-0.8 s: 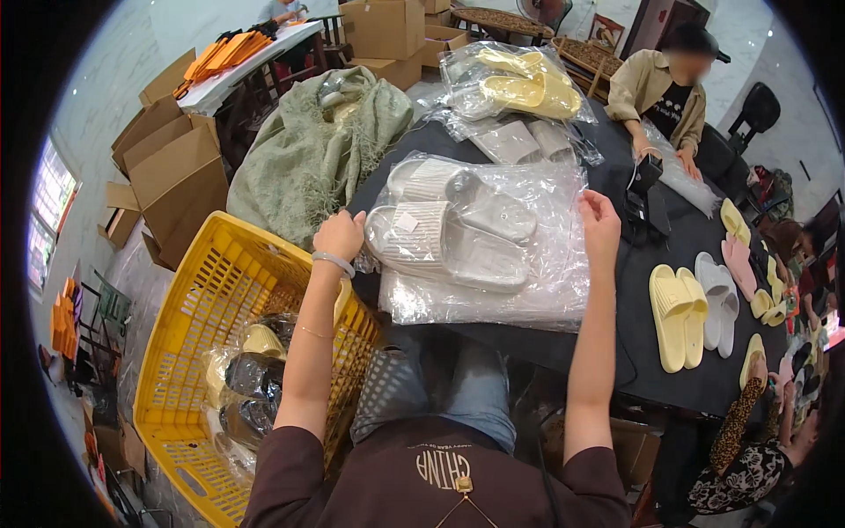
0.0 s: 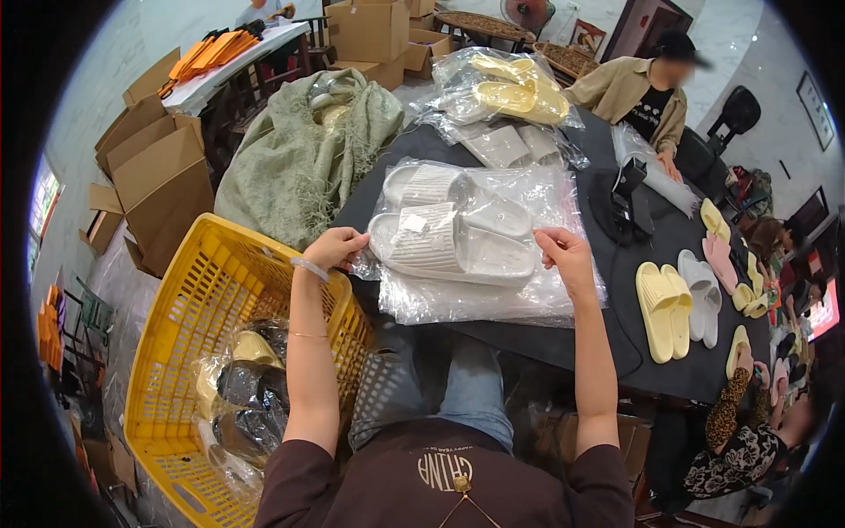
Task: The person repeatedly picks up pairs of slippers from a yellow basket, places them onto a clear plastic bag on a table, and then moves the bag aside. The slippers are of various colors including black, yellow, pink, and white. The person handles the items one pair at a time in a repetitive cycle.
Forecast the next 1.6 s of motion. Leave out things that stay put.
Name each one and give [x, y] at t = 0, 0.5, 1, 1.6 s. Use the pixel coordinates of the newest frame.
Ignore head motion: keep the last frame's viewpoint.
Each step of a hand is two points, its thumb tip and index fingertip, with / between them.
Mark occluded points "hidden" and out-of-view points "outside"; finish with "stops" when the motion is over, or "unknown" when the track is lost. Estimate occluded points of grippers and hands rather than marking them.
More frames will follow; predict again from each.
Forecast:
clear plastic bag with white slippers: [456, 227] [472, 231] [477, 236] [481, 234]
left hand: [369, 234]/[361, 248] [382, 252]/[372, 263] [391, 266]/[380, 276] [390, 264]/[380, 273]
right hand: [539, 237]/[535, 234] [573, 220]/[570, 218] [593, 253]/[586, 264] [598, 241]/[595, 249]

